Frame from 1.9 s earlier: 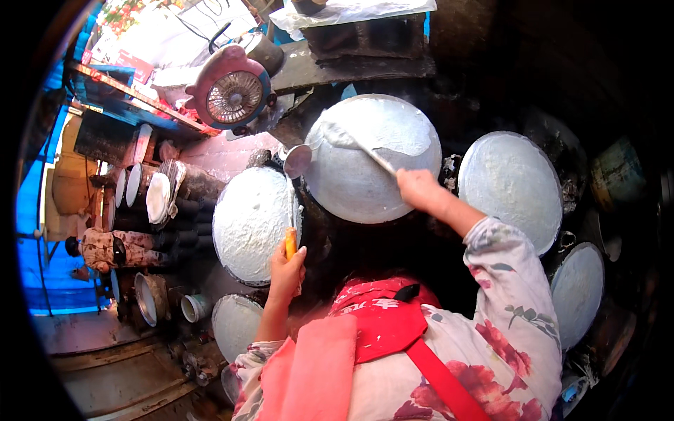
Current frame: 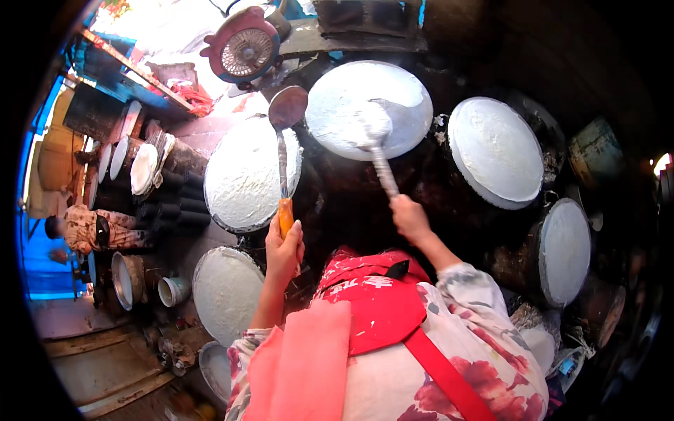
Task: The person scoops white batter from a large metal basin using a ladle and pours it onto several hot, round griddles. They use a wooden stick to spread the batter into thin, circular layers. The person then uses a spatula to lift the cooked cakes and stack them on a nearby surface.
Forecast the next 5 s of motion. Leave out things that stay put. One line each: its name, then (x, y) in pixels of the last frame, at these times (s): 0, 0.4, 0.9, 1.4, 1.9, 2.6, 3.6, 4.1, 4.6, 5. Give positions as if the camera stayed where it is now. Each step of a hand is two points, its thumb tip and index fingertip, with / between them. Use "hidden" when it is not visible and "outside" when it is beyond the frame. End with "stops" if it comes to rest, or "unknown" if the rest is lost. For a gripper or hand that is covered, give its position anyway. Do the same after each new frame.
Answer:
metal ladle with orange handle: (282, 163) (295, 164) (306, 161) (308, 169) (307, 166) (320, 163) (325, 144) (320, 144) (291, 139) (244, 200)
long flat spreading spatula: (381, 163) (376, 174) (412, 144) (407, 96) (422, 117) (418, 89) (355, 143) (344, 132) (400, 102) (390, 102)
left hand: (298, 223)/(291, 209) (301, 213)/(301, 207) (311, 203)/(312, 198) (314, 215)/(314, 207) (314, 208)/(314, 200) (323, 199)/(325, 196) (328, 175)/(323, 173) (314, 170)/(323, 167) (282, 170)/(300, 159) (237, 239)/(254, 220)
right hand: (393, 200)/(395, 206) (398, 203)/(400, 208) (428, 186)/(430, 192) (424, 130)/(422, 134) (423, 155)/(427, 160) (427, 132)/(427, 133) (371, 183)/(373, 186) (362, 175)/(367, 177) (411, 140)/(414, 143) (404, 133)/(407, 136)

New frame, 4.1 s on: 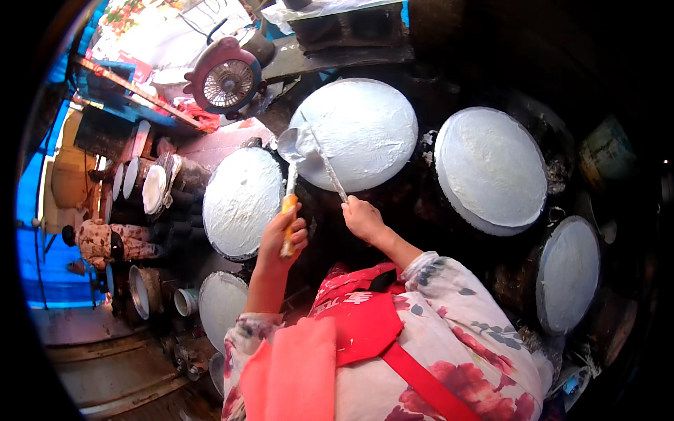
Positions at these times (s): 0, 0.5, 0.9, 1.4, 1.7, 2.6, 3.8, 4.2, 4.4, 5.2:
metal ladle with orange handle: (292, 183) (262, 182) (224, 241) (197, 339) (199, 394) outside (263, 371) (292, 389) (322, 405) (242, 400)
long flat spreading spatula: (325, 161) (384, 123) (374, 124) (346, 164) (297, 203) (225, 359) outside outside outside (347, 336)
thin round white pancake: (223, 307) (223, 307) (223, 307) (223, 307) (223, 307) (234, 314) (458, 398) outside outside outside
left hand: (286, 210)/(297, 205) (255, 213)/(272, 200) (220, 276)/(234, 260) (203, 363)/(209, 346) (221, 410)/(215, 395) outside (246, 386)/(260, 381) (269, 394)/(287, 395) (290, 408)/(310, 409) outside/(259, 414)
right hand: (344, 205)/(351, 206) (396, 164)/(400, 167) (390, 157)/(393, 159) (377, 183)/(387, 184) (341, 235)/(348, 229) (245, 340)/(245, 334) outside outside outside (378, 370)/(388, 370)

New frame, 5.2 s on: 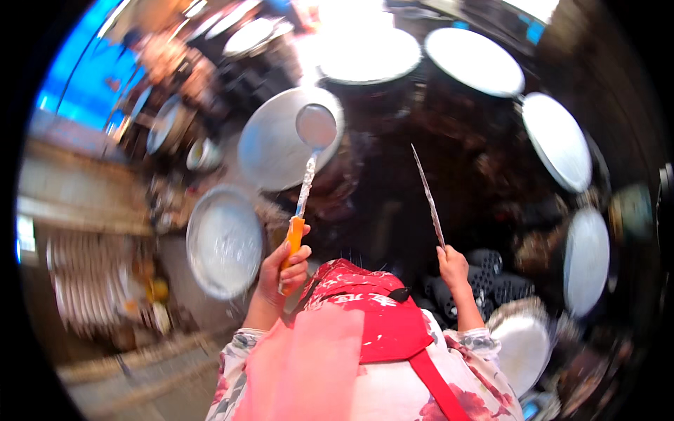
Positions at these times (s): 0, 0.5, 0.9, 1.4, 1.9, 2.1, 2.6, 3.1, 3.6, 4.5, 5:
metal ladle with orange handle: (304, 195) (254, 245) (279, 287) (189, 267) (215, 274) (221, 249) (288, 136) (317, 132) (286, 146) (266, 178) (266, 204)
long flat spreading spatula: (430, 200) (385, 233) (312, 231) (202, 226) (258, 199) (295, 170) (366, 122) (347, 133) (325, 130) (314, 128) (303, 144)
left hand: (285, 242)/(306, 229) (263, 258)/(264, 262) (275, 277)/(283, 277) (203, 301)/(212, 282) (240, 284)/(243, 283) (232, 263)/(242, 257) (283, 167)/(298, 157) (329, 169)/(312, 151) (303, 180)/(284, 165) (289, 210)/(273, 203) (287, 229)/(277, 224)
right hand: (440, 249)/(444, 257) (422, 252)/(432, 251) (344, 248)/(356, 254) (252, 246)/(268, 254) (306, 210)/(319, 219) (336, 189)/(346, 201) (386, 162)/(390, 168) (366, 172)/(368, 174) (354, 160)/(357, 161) (349, 153)/(350, 151) (351, 149)/(351, 147)

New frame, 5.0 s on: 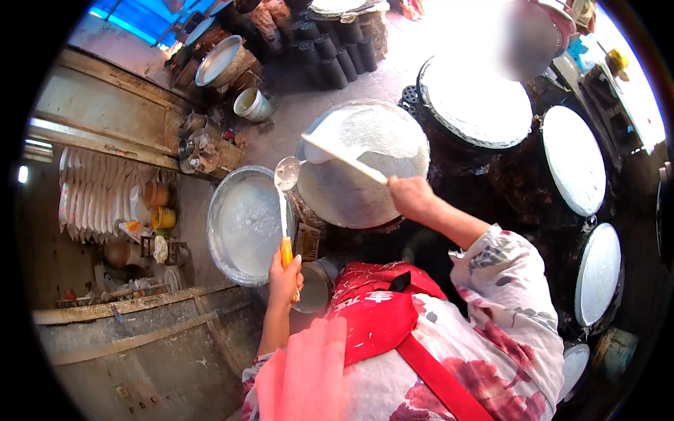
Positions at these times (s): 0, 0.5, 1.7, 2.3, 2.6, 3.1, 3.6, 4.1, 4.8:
metal ladle with orange handle: (284, 221) (278, 233) (319, 246) (269, 242) (272, 240) (289, 239) (297, 228) (309, 224) (304, 221)
long flat spreading spatula: (349, 161) (371, 121) (433, 210) (374, 221) (396, 195) (395, 205) (358, 158) (387, 164) (391, 176)
left hand: (298, 257)/(290, 245) (295, 268)/(289, 258) (317, 293)/(302, 269) (285, 288)/(277, 268) (287, 285)/(285, 269) (294, 278)/(300, 267) (301, 267)/(307, 257) (308, 258)/(316, 251) (308, 250)/(309, 250)
right hand: (398, 188)/(399, 185) (404, 161)/(404, 157) (473, 251)/(480, 248) (396, 257)/(401, 259) (414, 243)/(418, 247) (430, 236)/(435, 238) (407, 180)/(410, 181) (425, 192)/(426, 191) (429, 205)/(432, 206)

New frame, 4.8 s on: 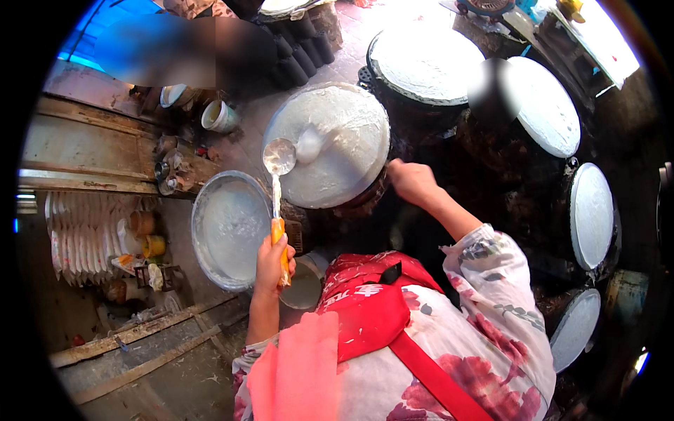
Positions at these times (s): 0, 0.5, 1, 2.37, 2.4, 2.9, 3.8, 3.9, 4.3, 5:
metal ladle with orange handle: (276, 206) (264, 217) (235, 231) (372, 201) (379, 201) (475, 173) (507, 180) (509, 182) (519, 216) (541, 246)
long flat spreading spatula: (356, 151) (300, 171) (325, 157) (507, 196) (518, 193) (564, 190) (652, 255) hidden hidden outside
thin round white pancake: (592, 216) (592, 216) (592, 216) (592, 216) (592, 216) (592, 219) (645, 233) (644, 277) (565, 409) outside
left hand: (283, 234)/(286, 235) (262, 244)/(274, 234) (231, 262)/(244, 249) (335, 228)/(359, 226) (342, 227)/(366, 225) (447, 191)/(459, 195) (485, 186)/(491, 193) (487, 186)/(493, 194) (496, 202)/(497, 213) (530, 228)/(527, 241)
right hand: (399, 172)/(402, 172) (331, 220)/(338, 221) (370, 190)/(374, 189) (491, 252)/(494, 257) (502, 249)/(505, 253) (569, 240)/(572, 239) (640, 262)/(639, 265) (652, 297)/(649, 301) outside outside

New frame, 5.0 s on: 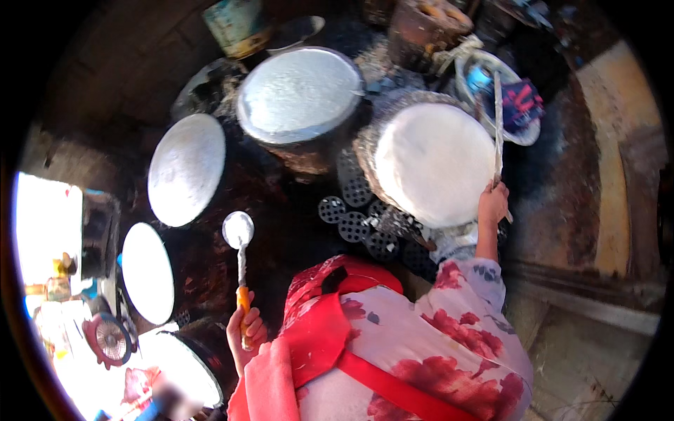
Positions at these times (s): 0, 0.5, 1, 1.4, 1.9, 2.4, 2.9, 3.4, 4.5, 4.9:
metal ladle with orange handle: (241, 274) (237, 293) (238, 302) (239, 278) (251, 274) (242, 323) (395, 411) (397, 392) outside outside
long flat spreading spatula: (498, 135) (212, 108) outside (575, 139) (520, 142) (267, 244) (322, 295) (359, 344) (388, 417) (370, 418)
thin round white pancake: (299, 95) (306, 95) (315, 75) (452, 99) (432, 160) (432, 160) hidden hidden hidden hidden
left hand: (238, 310)/(248, 296) (246, 326)/(253, 313) (248, 332)/(254, 321) (236, 310)/(246, 299) (242, 306)/(256, 295) (275, 355)/(270, 336) (407, 405)/(403, 397) (409, 384)/(410, 385) outside/(430, 417) outside
right hand: (486, 177)/(491, 181) (249, 119)/(252, 119) (297, 36)/(302, 38) (527, 132)/(523, 127) (507, 183)/(510, 189) (310, 240)/(321, 232) (330, 258)/(329, 248) (369, 315)/(365, 310) (388, 392)/(385, 382) (376, 386)/(376, 376)

